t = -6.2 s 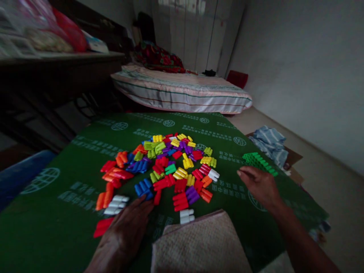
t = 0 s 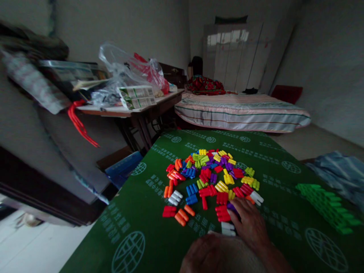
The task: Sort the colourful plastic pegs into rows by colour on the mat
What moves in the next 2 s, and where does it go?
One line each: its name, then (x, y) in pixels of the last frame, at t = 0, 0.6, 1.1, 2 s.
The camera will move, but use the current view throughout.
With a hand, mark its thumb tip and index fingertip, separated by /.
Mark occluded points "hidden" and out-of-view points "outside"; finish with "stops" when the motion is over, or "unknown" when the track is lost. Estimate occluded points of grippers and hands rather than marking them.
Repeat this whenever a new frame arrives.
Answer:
left hand: (215, 258)/(218, 245) (212, 188)/(207, 177) (214, 170)/(209, 161) (196, 165)/(198, 164)

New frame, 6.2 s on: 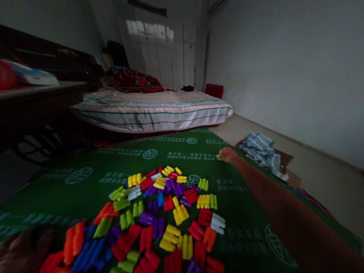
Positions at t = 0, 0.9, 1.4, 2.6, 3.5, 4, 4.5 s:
lime green plastic peg: (137, 209) (137, 209) (137, 209) (135, 220) hidden hidden (226, 160)
right hand: (220, 159)/(219, 156) (203, 187)/(199, 180) (205, 193)/(201, 187) (141, 221)/(135, 221) (229, 166)/(225, 163) unknown

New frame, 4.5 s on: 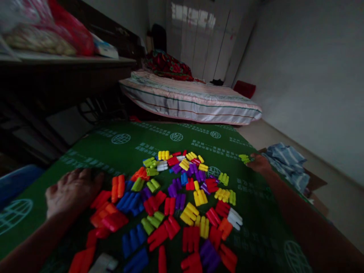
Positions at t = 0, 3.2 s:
right hand: (249, 164)/(251, 157) (230, 167)/(231, 162)

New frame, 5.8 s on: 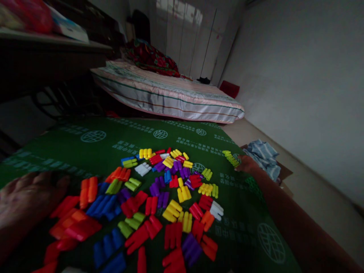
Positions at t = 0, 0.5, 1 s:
right hand: (237, 170)/(236, 161) (236, 169)/(237, 159) (228, 160)/(230, 155)

